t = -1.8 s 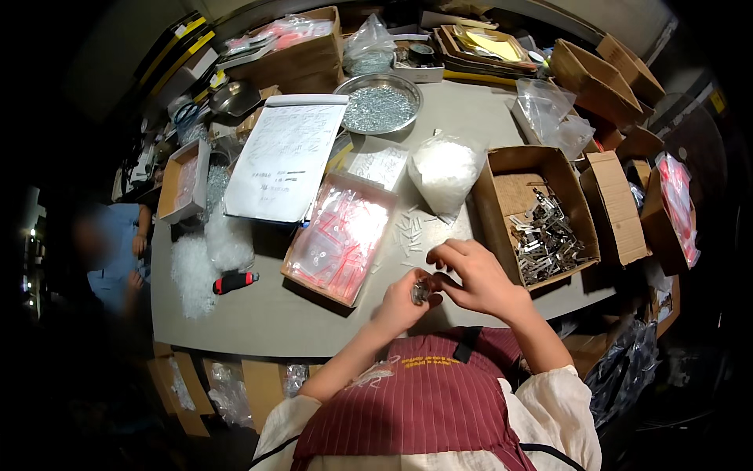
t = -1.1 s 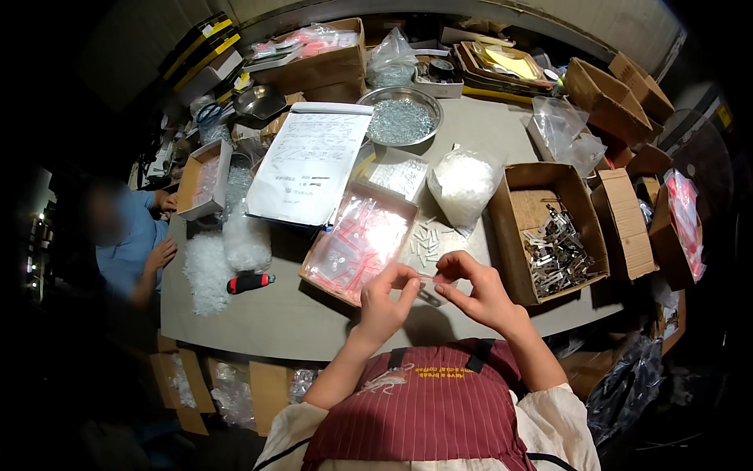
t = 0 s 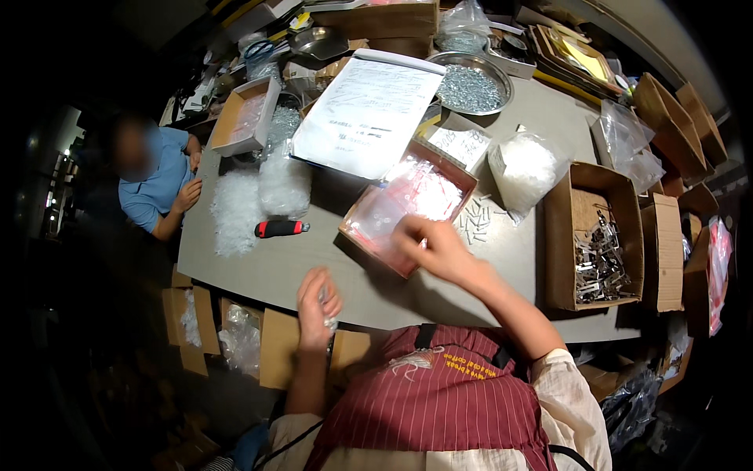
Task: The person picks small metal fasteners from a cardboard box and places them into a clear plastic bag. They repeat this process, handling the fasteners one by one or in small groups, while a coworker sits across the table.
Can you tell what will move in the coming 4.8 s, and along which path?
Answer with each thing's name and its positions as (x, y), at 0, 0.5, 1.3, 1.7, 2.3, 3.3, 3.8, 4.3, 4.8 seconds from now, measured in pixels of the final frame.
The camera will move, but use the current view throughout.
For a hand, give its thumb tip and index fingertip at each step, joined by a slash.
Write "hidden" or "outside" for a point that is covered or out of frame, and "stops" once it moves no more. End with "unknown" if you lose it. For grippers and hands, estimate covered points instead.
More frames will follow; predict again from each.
small clear zip bag: hidden (389, 219) (386, 281) (418, 291) (428, 302) (458, 291) (472, 279) (473, 290) (467, 289)
left hand: (323, 274)/(326, 273) (310, 332)/(309, 329) (387, 285)/(383, 274) (420, 299)/(432, 278) (427, 303)/(422, 302) (465, 293)/(457, 283) (475, 285)/(475, 270) (479, 291)/(478, 281) (476, 289)/(474, 283)
right hand: (396, 242)/(400, 237) (413, 219)/(406, 212) (488, 232)/(489, 219) (499, 244)/(504, 237) (505, 257)/(507, 249) (489, 304)/(473, 286) (483, 323)/(466, 290) (525, 284)/(514, 269) (597, 245)/(599, 248)

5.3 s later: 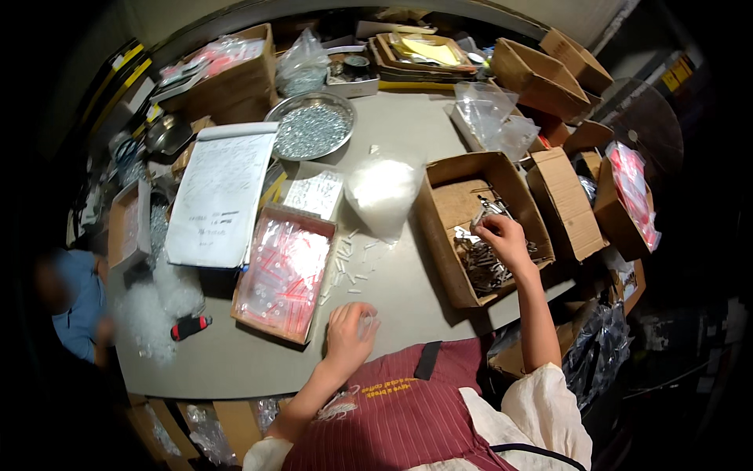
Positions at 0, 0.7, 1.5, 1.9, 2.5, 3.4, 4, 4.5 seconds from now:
small clear zip bag: (367, 325) (382, 318) (370, 316) (366, 310) (327, 302) (318, 314) (242, 408) hidden
slotted metal fastener: (480, 219) (386, 325) (373, 322) (368, 317) (327, 309) (329, 323) hidden hidden
left hand: (375, 322)/(371, 315) (389, 320)/(386, 307) (359, 299)/(362, 297) (357, 307)/(357, 303) (310, 295)/(315, 294) (293, 301)/(304, 295) (220, 384)/(235, 390) (246, 402)/(247, 400)
right hand: (476, 230)/(482, 232) (403, 340)/(388, 329) (386, 305)/(393, 300) (379, 306)/(381, 292) (373, 305)/(377, 299) (329, 300)/(330, 299) (289, 292)/(285, 267) (297, 281)/(295, 279)

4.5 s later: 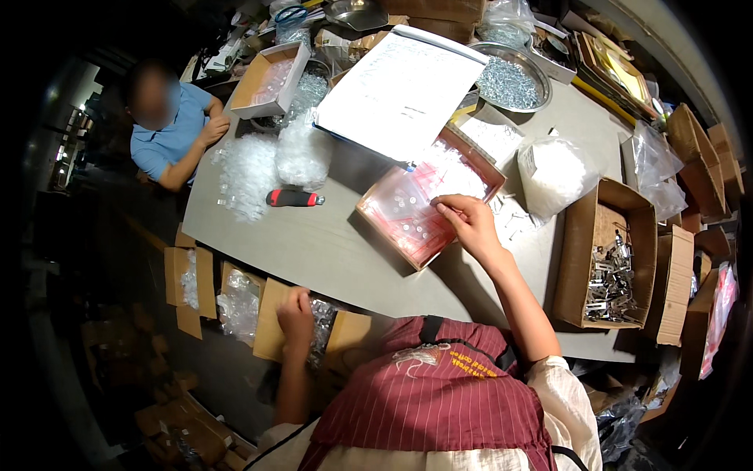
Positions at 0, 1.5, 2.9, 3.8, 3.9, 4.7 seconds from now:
small clear zip bag: (412, 200) (471, 294) (491, 286) (474, 289) (471, 289) (513, 277)
slotted metal fastener: hidden hidden hidden (614, 227) (610, 225) (546, 266)
left hand: (304, 296)/(305, 294) (471, 293)/(463, 289) (478, 289)/(505, 262) (478, 294)/(478, 286) (476, 292)/(477, 286) (522, 282)/(521, 267)
right hand: (439, 209)/(435, 206) (511, 268)/(516, 262) (500, 319)/(484, 289) (613, 234)/(618, 233) (613, 229)/(617, 228) (562, 276)/(567, 265)

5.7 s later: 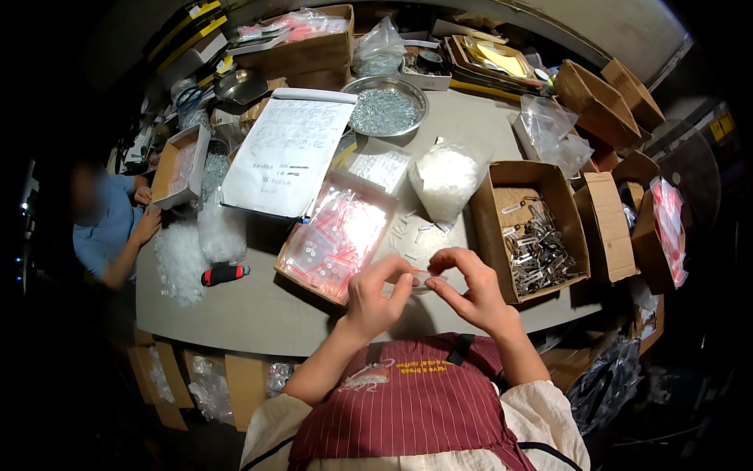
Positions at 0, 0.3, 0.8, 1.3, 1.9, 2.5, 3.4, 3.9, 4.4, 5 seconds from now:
small clear zip bag: (420, 281) (417, 290) (393, 280) (345, 287) hidden hidden hidden hidden hidden hidden
small clear zip bag: hidden hidden hidden hidden hidden (318, 245) (353, 292) (360, 293) (372, 301) (398, 306)
slotted metal fastener: (420, 286) (411, 287) (397, 288) hidden hidden hidden hidden hidden hidden hidden
left hand: (409, 274)/(410, 272) (407, 282)/(406, 281) (373, 264)/(381, 264) (336, 269)/(352, 288) (274, 384)/(274, 386) (305, 277)/(289, 256) (331, 271)/(337, 261) (349, 271)/(347, 275) (388, 299)/(368, 290) (396, 313)/(397, 298)
right hand: (433, 280)/(437, 269) (421, 287)/(426, 279) (420, 277)/(426, 274) (390, 264)/(386, 267) (328, 251)/(335, 228) (338, 240)/(337, 241) (371, 286)/(370, 276) (376, 295)/(376, 285) (399, 304)/(388, 286) (419, 338)/(397, 323)

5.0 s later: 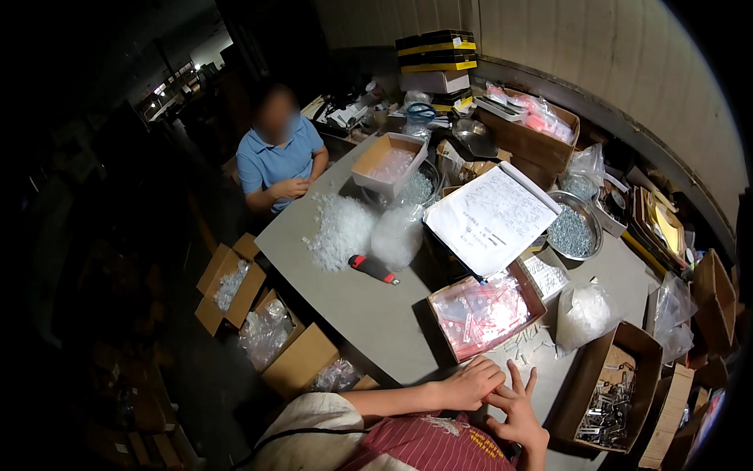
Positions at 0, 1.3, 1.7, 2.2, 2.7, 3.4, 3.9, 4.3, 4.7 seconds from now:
small clear zip bag: (492, 389) hidden (498, 381) (511, 378) (495, 377) (500, 385) (470, 379) (465, 378) (478, 369)
pile of white plastic wall plugs: (527, 346) (532, 340) (523, 353) (535, 367) (527, 362) stops
left hand: (484, 393)/(496, 383) (483, 385)/(482, 380) (499, 381)/(502, 376) (513, 375)/(517, 373) (502, 384)/(503, 374) (507, 396)/(511, 384) (477, 386)/(479, 380) (474, 383)/(477, 378) (487, 376)/(488, 369)
right hand: (487, 422)/(482, 400) (539, 347)/(546, 329) (529, 365)/(528, 347) (544, 388)/(556, 368) (537, 387)/(544, 389) (576, 389)/(583, 377) (618, 365)/(622, 366) (627, 366)/(629, 364) (633, 351)/(635, 353)

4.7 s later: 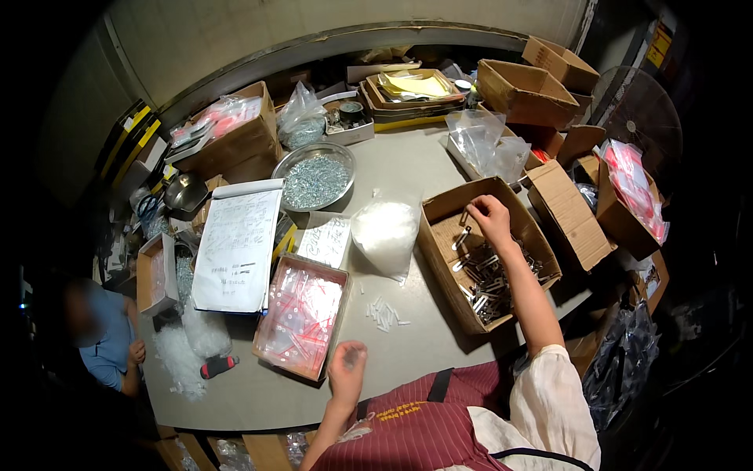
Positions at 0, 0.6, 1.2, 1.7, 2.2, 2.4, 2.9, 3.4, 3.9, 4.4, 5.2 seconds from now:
small clear zip bag: (352, 357) (352, 364) (362, 360) (386, 358) (382, 356) (381, 361) (372, 355) (375, 361) (367, 359) (263, 356) hidden
slotted metal fastener: (465, 217) (462, 235) (473, 226) (382, 352) (381, 355) (379, 360) (373, 360) (374, 358) (375, 355) (274, 360) hidden
left hand: (364, 354)/(360, 348) (362, 359)/(358, 353) (372, 358)/(368, 352) (388, 350)/(380, 342) (397, 362)/(390, 346) (392, 362)/(388, 343) (362, 350)/(360, 345) (367, 361)/(364, 358) (360, 357)/(361, 350) (257, 364)/(260, 355) (264, 454)/(270, 449)
right hand: (468, 206)/(473, 205) (467, 233)/(466, 225) (475, 225)/(477, 219) (386, 340)/(391, 333) (394, 360)/(381, 356) (392, 360)/(386, 353) (384, 348)/(385, 337) (379, 362)/(381, 356) (380, 343)/(381, 343) (378, 327)/(374, 332) (309, 344)/(306, 310)

